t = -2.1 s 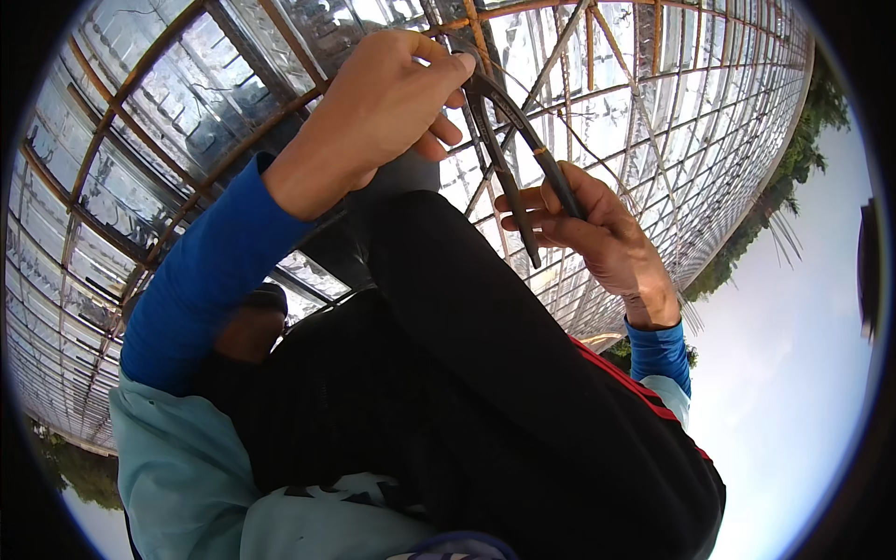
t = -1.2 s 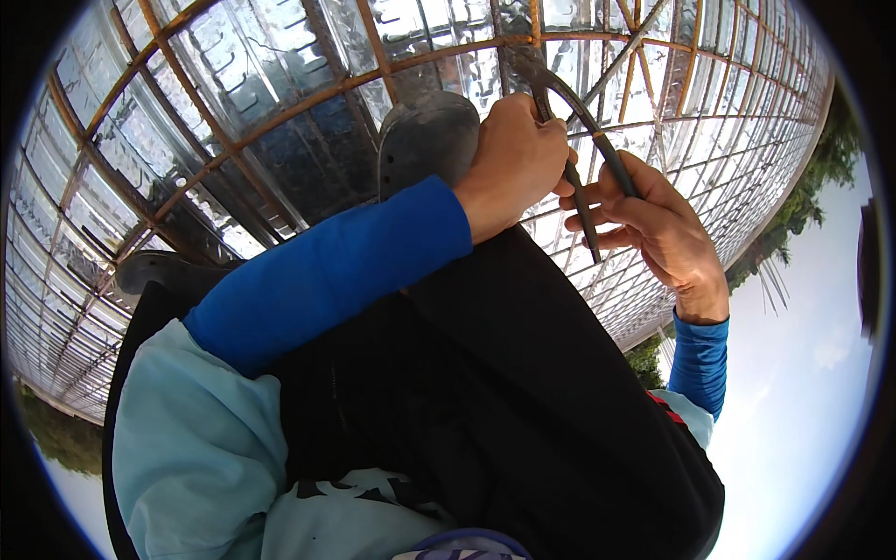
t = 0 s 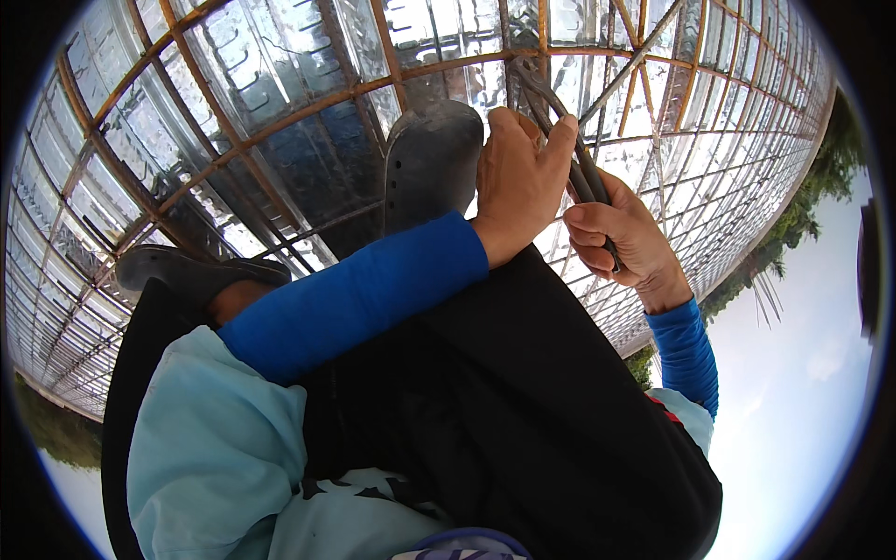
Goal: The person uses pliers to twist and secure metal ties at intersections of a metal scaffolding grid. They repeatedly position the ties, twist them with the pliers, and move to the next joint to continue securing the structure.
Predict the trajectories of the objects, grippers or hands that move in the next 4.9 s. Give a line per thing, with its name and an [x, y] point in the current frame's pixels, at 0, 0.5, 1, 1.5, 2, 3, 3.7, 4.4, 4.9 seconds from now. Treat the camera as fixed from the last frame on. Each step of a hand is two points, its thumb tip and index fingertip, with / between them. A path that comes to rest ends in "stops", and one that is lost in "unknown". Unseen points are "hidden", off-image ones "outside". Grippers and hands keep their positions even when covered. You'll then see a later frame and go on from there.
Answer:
dark metal pliers: [564, 143] [564, 137] [550, 118] [562, 146] [544, 96] [556, 136] [556, 167] [517, 97] [477, 36]
thin metal tie wire: hidden hidden hidden hidden hidden hidden hidden [541, 194] [751, 157]
left hand: [572, 123]/[526, 141] [584, 146]/[529, 148] [587, 129]/[563, 162] [570, 98]/[581, 123] [569, 99]/[569, 122] [552, 95]/[561, 115] [549, 122]/[550, 152] [484, 89]/[521, 58] [481, 24]/[485, 5]
right hand: [570, 210]/[572, 198] [572, 216]/[572, 199] [587, 203]/[597, 167] [608, 186]/[566, 208] [591, 204]/[602, 194] [584, 188]/[568, 233] [543, 244]/[528, 256] [553, 217]/[547, 205] [749, 171]/[720, 147]

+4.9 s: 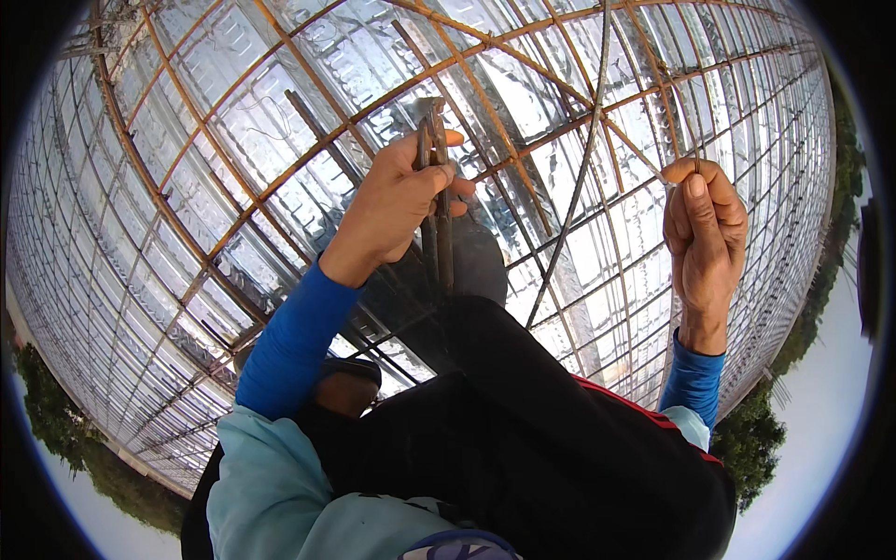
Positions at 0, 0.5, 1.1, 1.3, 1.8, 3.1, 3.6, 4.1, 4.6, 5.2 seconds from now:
dark metal pliers: [435, 189] [349, 180] [310, 202] stops
thin metal tie wire: [696, 158] [564, 162] [475, 194] [478, 199] [449, 194] [474, 207] [493, 242] [483, 219] [498, 225] [499, 213]
left hand: [450, 166]/[456, 143] [349, 187]/[335, 172] [373, 124]/[406, 114] [363, 129]/[404, 125] [347, 113]/[386, 112] [427, 149]/[445, 163] [450, 197]/[461, 202] [447, 170]/[457, 187] [468, 180]/[475, 185] [469, 164]/[478, 164]
right hand: [698, 174]/[665, 169] [584, 196]/[574, 193] [552, 250]/[536, 244] [556, 249]/[543, 246] [534, 255]/[523, 247] [506, 260]/[504, 243] [527, 267]/[523, 262] [522, 263]/[508, 250] [524, 263]/[510, 249] [525, 262]/[513, 235]

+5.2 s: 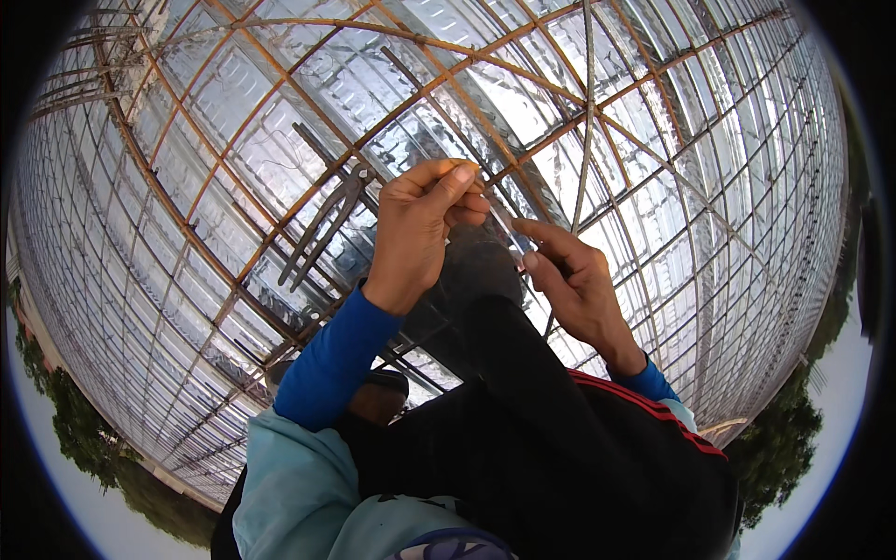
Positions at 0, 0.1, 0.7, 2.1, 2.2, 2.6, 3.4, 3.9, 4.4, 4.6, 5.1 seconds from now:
thin metal tie wire: [498, 214] [498, 213] [436, 104] [466, 85] [467, 85] [459, 65] [489, 57] [501, 46] [475, 51] stops
left hand: [463, 171]/[473, 170] [460, 166]/[469, 166] [424, 105]/[428, 105] [434, 72]/[428, 72] [436, 77]/[430, 75] [442, 76]/[443, 67] [458, 70]/[458, 69] [479, 71]/[474, 77] [449, 64]/[450, 52] stops
right hand: [529, 259]/[516, 234] [528, 258]/[518, 228] [583, 149]/[572, 134] [486, 83]/[489, 84] [485, 82]/[487, 81] [461, 59]/[459, 46] [487, 77]/[476, 61] [529, 8]/[509, 6] [484, 66]/[472, 57] [479, 72]/[472, 68] [485, 66]/[484, 60]

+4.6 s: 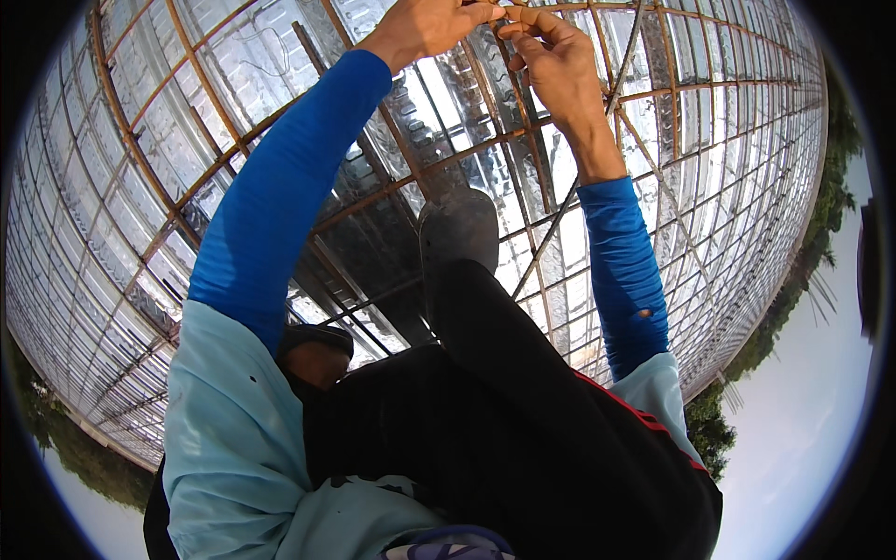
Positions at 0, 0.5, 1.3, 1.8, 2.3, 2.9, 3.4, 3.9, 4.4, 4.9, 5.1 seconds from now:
dark metal pliers: [284, 150] [284, 150] [284, 150] [284, 150] [284, 150] [302, 155] outside [619, 35] [576, 27] [557, 22] [567, 30]
thin metal tie wire: [504, 14] [506, 13] [489, 20] hidden hidden hidden hidden [548, 35] [548, 35] hidden hidden
left hand: [499, 9]/[501, 4] [503, 9]/[507, 6] [489, 6]/[492, 0] [506, 25]/[501, 17] [417, 147]/[410, 126] [303, 199]/[274, 145] outside [588, 76]/[625, 100] [589, 75]/[626, 90] [564, 46]/[618, 48] [550, 30]/[623, 39]
right hand: [514, 33]/[505, 28] [513, 30]/[512, 25] [498, 23]/[493, 23] [486, 30]/[495, 44] [415, 114]/[395, 80] [348, 121]/[322, 111] outside [716, 84]/[695, 54] [652, 66]/[631, 20] [642, 34]/outside [641, 37]/[599, 1]

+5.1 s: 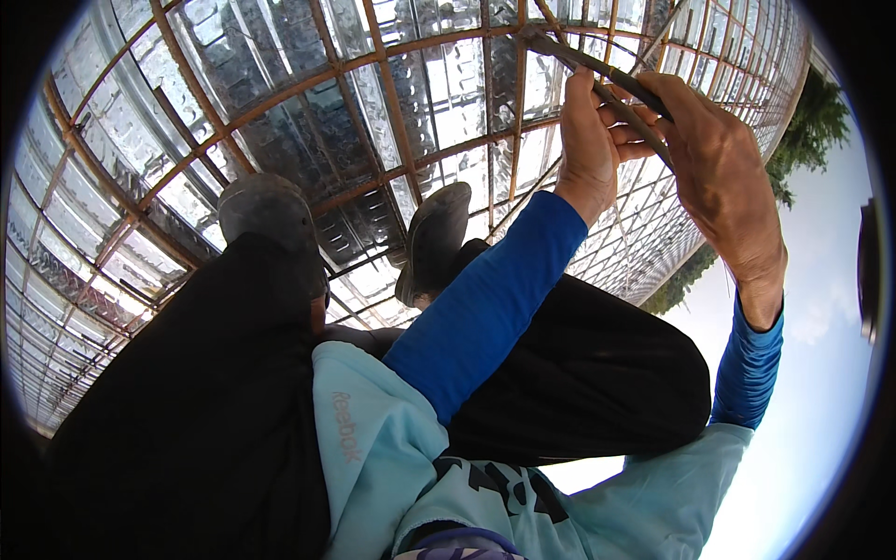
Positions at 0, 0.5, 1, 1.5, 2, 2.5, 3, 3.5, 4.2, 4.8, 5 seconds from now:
dark metal pliers: [595, 77] [589, 71] [589, 65] [604, 74] [598, 58] [597, 58] [609, 60] [609, 70] [610, 62] [603, 69] [605, 71]
left hand: [579, 68]/[635, 92] [611, 54]/[636, 106] [618, 62]/[631, 122] [559, 56]/[573, 95] [573, 88]/[546, 61] [570, 68]/[563, 57] [560, 76]/[555, 58] [564, 76]/[560, 60] [568, 72]/[561, 59] [563, 67]/[549, 65] [571, 71]/[561, 67]
right hand: [663, 129]/[646, 85] [664, 139]/[660, 79] [659, 127]/[660, 71] [664, 137]/[657, 98] [693, 101]/[631, 45] [684, 113]/[647, 49] [697, 130]/[659, 58] [688, 139]/[659, 70] [692, 132]/[665, 66] [666, 121]/[659, 98] [655, 124]/[654, 110]

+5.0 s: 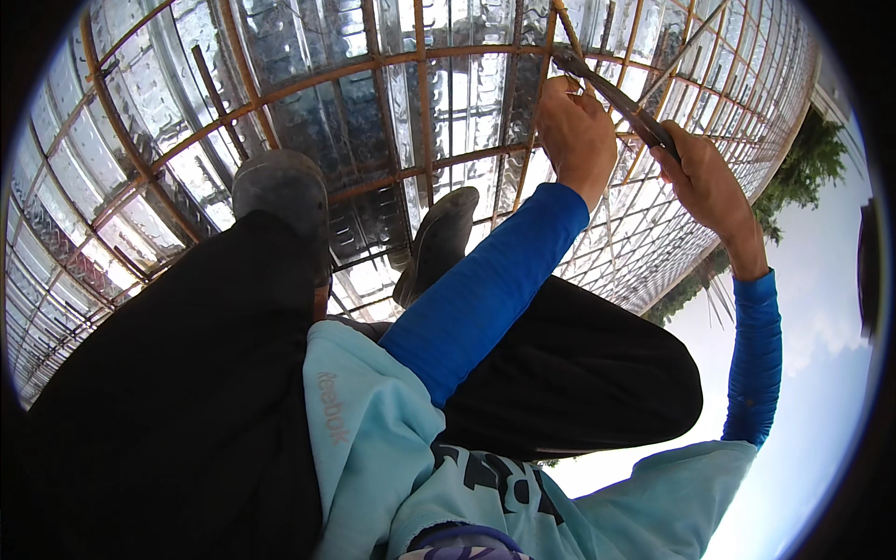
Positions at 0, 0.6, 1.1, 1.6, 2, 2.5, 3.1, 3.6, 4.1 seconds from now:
left hand: [585, 95]/[575, 90] [582, 92]/[576, 95] [614, 83]/[615, 103] [617, 67]/[625, 99] [590, 97]/[594, 128] [611, 87]/[616, 116] [600, 77]/[622, 119] [595, 96]/[620, 130] [596, 100]/[615, 133]
right hand: [657, 150]/[657, 138] [647, 152]/[651, 146] [633, 189]/[650, 171] [668, 142]/[673, 121] [646, 138]/[657, 162] [633, 146]/[630, 175] [668, 153]/[670, 141] [646, 154]/[650, 157] [644, 156]/[640, 128]

